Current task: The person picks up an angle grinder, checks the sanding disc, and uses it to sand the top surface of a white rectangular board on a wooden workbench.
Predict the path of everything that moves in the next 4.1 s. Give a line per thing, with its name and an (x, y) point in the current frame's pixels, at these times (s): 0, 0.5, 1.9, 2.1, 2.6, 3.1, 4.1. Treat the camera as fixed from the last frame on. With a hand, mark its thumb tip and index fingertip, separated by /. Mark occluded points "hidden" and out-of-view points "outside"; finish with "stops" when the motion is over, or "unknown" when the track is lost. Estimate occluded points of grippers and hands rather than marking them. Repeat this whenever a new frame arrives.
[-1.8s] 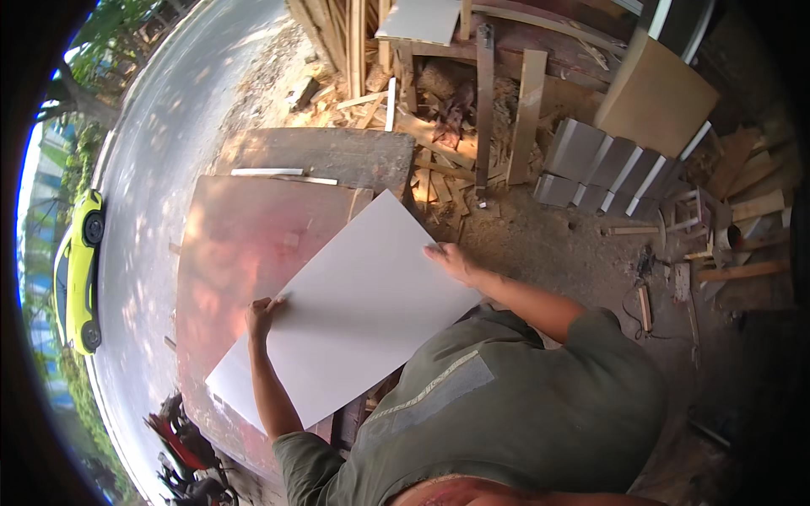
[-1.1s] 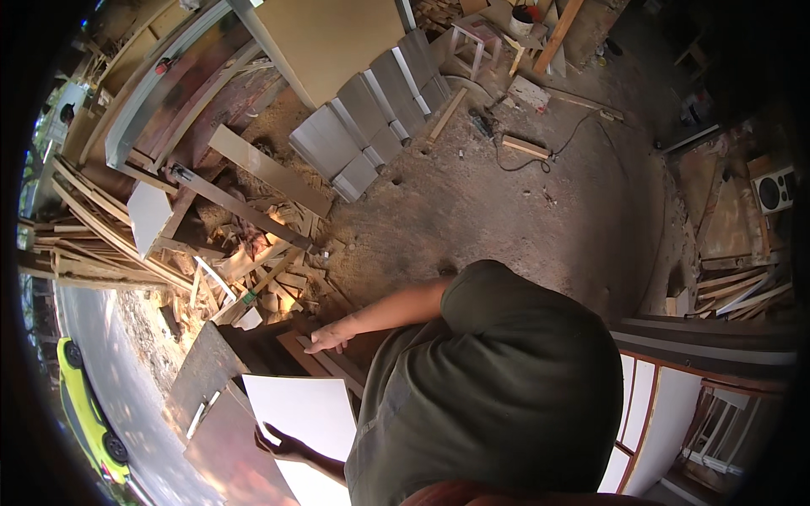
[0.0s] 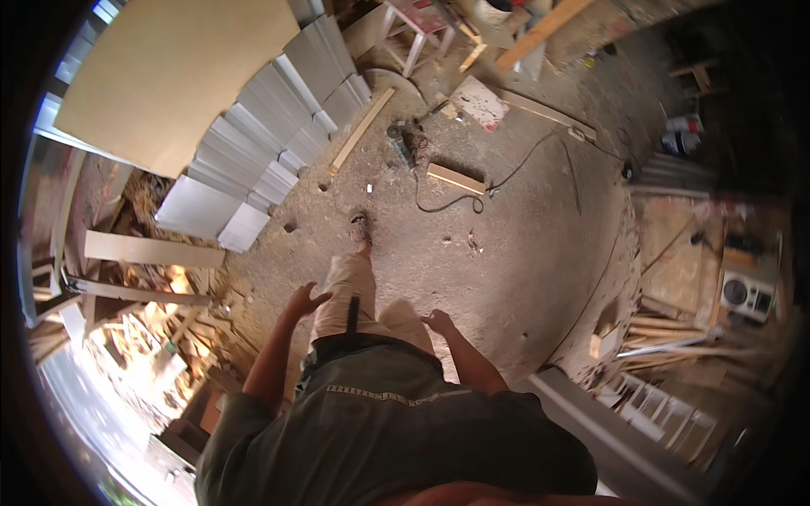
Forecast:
angle grinder: (400, 145) (400, 145) (346, 267) (320, 379) (399, 445) (354, 459) (348, 467)
small dark cutting disc: hidden (393, 131) (291, 273) (250, 376) hidden hidden (288, 464)
left hand: (335, 302)/(319, 290) (379, 272)/(341, 251) (319, 299)/(298, 321) (306, 450)/(279, 461) outside/(345, 495) outside outside
right hand: (421, 311)/(433, 312) (426, 190)/(439, 191) (399, 299)/(379, 282) (383, 394)/(346, 390) outside outside outside

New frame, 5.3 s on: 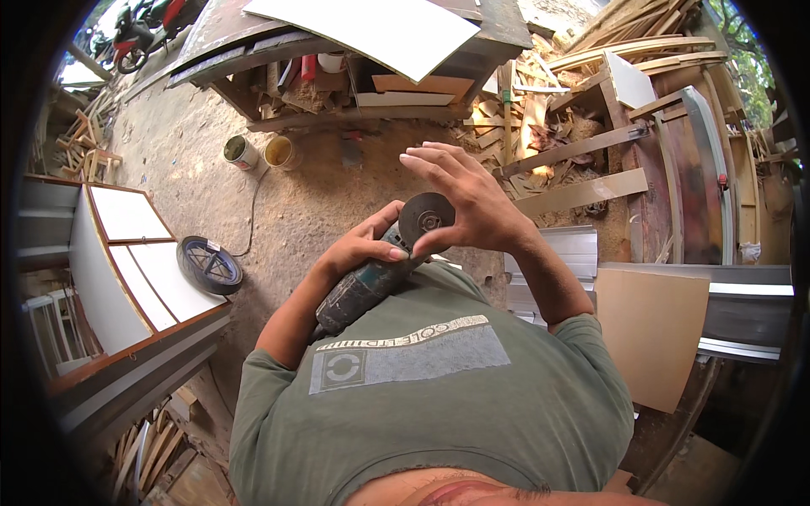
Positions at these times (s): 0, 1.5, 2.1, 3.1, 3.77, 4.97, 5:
white rectangular board: (373, 23) (373, 23) (373, 23) (357, 23) (341, 11) stops
angle grinder: (370, 281) (269, 168) (226, 94) (305, 31) (352, 25) (312, 34) (306, 35)
small dark cutting disc: (427, 220) (305, 88) hidden (236, 27) stops
left hand: (402, 256)/(420, 218) (283, 133)/(306, 117) (228, 72)/(242, 67) (316, 15)/(333, 32) (362, 13)/(367, 35) (338, 20)/(357, 29) (335, 21)/(354, 28)
right hand: (428, 242)/(415, 155) (310, 80)/(299, 69) (250, 32)/(252, 28) (400, 63)/(403, 73) (420, 80)/(425, 80) outside/(394, 1) outside/(384, 2)

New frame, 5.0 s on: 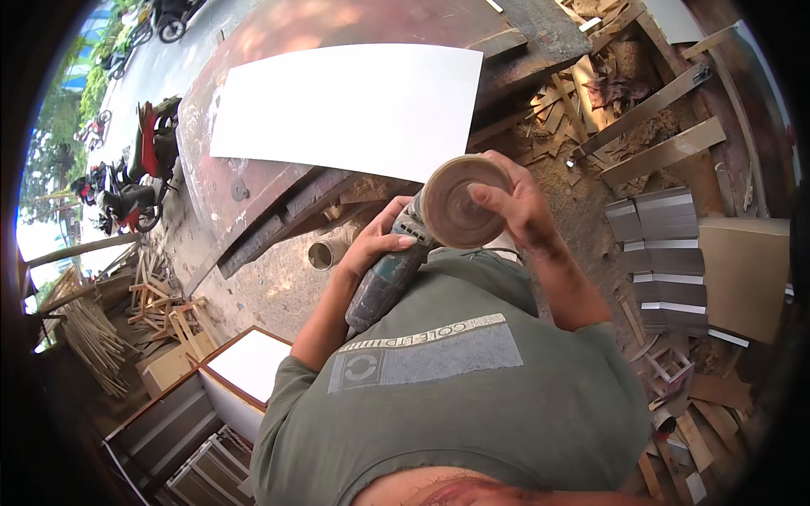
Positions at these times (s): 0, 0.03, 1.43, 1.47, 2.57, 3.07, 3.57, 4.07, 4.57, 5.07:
angle grinder: (390, 272) (384, 280) (372, 320) (373, 319) (396, 330) (399, 339) (397, 338) (397, 331) (398, 331) (396, 337)
round tan sanding disc: (466, 202) (451, 217) (414, 270) (415, 272) (455, 282) (488, 305) (481, 308) (462, 287) (459, 290) (452, 306)
left hand: (409, 244)/(420, 201) (407, 250)/(418, 206) (395, 298)/(411, 242) (396, 298)/(413, 242) (427, 309)/(440, 255) (430, 333)/(437, 271) (423, 333)/(425, 272) (417, 322)/(425, 265) (418, 322)/(426, 266) (415, 328)/(424, 273)
right hand: (473, 187)/(464, 175) (459, 198)/(452, 187) (415, 263)/(430, 229) (416, 264)/(429, 226) (463, 287)/(488, 241) (490, 312)/(511, 263) (480, 316)/(504, 265) (464, 298)/(497, 254) (453, 299)/(488, 249) (444, 309)/(474, 281)

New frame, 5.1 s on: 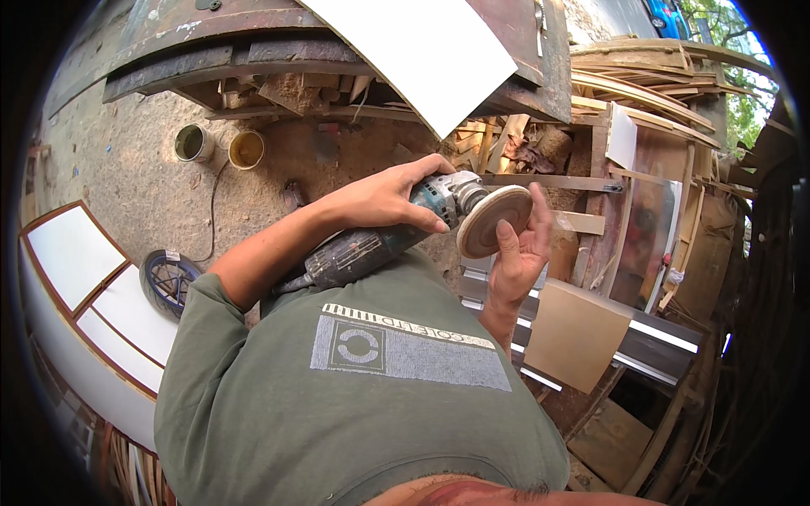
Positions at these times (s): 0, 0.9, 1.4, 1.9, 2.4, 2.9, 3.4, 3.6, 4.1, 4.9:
angle grinder: (382, 240) (379, 243) (380, 244) (380, 246) (380, 238) (378, 236) (375, 221) (378, 226) (377, 235) (530, 184)
round tan sanding disc: (495, 221) (496, 223) (495, 228) (501, 242) (503, 227) (491, 213) (466, 201) (461, 200) (480, 200) (578, 119)
left hand: (447, 230)/(454, 182) (443, 233)/(455, 180) (442, 233)/(452, 184) (434, 236)/(454, 185) (434, 226)/(453, 174) (437, 224)/(449, 171) (423, 218)/(437, 164) (422, 221)/(439, 165) (427, 219)/(447, 163) (544, 144)/(555, 112)
right hand: (501, 218)/(526, 207) (501, 221)/(538, 199) (504, 228)/(525, 222) (497, 249)/(531, 223) (499, 237)/(525, 219) (539, 259)/(551, 228) (523, 260)/(544, 219) (484, 275)/(548, 211) (429, 239)/(462, 201) (567, 204)/(532, 159)

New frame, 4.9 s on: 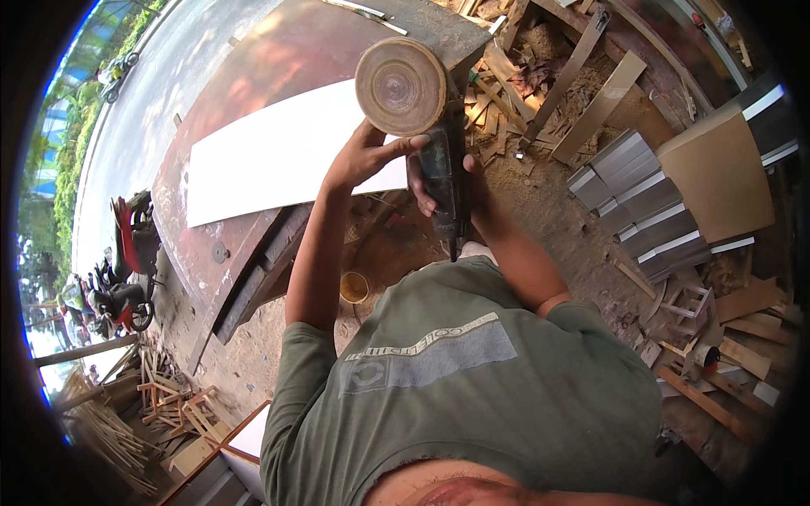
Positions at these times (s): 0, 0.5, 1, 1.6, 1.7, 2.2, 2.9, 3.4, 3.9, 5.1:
white rectangular board: (289, 154) (289, 154) (298, 150) (295, 155) (294, 155) (294, 155) (294, 155) (294, 155) (294, 155) (272, 220)
angle grinder: (442, 171) (544, 177) (530, 242) (452, 257) (435, 255) (399, 249) (445, 243) (411, 247) (435, 249) (437, 225)
round tan sanding disc: (400, 86) (539, 125) (549, 186) (458, 206) (439, 207) (403, 195) (419, 190) (408, 192) (414, 192) (390, 199)
left hand: (409, 136)/(401, 96) (380, 211)/(374, 191) (420, 190)/(420, 180) (341, 194)/(353, 162) (337, 192)/(353, 162) (341, 190)/(356, 161) (349, 191)/(356, 161) (347, 193)/(357, 162) (350, 192)/(357, 162) (347, 298)/(325, 258)
right hand: (482, 146)/(415, 158) (572, 164)/(540, 157) (575, 242)/(539, 219) (486, 242)/(452, 239) (463, 239)/(436, 238) (420, 229)/(401, 231) (453, 219)/(434, 229) (428, 227)/(407, 231) (443, 224)/(426, 233) (430, 204)/(423, 224)

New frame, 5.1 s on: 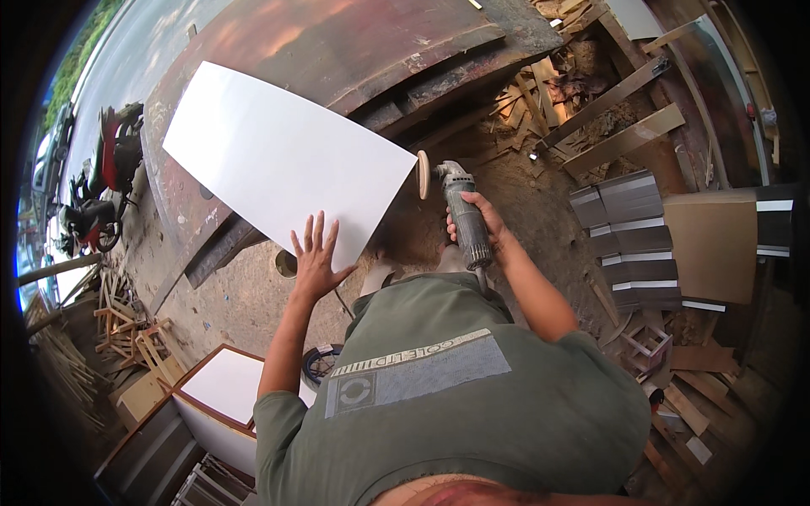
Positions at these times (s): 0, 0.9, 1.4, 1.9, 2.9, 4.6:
white rectangular board: (281, 164) (278, 162) (278, 162) (271, 163) (282, 136) (336, 83)
angle grinder: (466, 215) (491, 177) (468, 209) (512, 226) (559, 231) (536, 336)
round tan sanding disc: (423, 175) (429, 161) (425, 167) (487, 171) (554, 178) (568, 287)
left hand: (349, 268)/(336, 220) (372, 256)/(355, 209) (371, 255)/(359, 212) (315, 189)/(286, 172) (219, 158)/(223, 165) (331, 29)/(349, 24)
right hand: (466, 192)/(450, 209) (480, 161)/(472, 180) (472, 184)/(452, 203) (528, 203)/(499, 212) (581, 213)/(553, 217) (564, 331)/(543, 323)

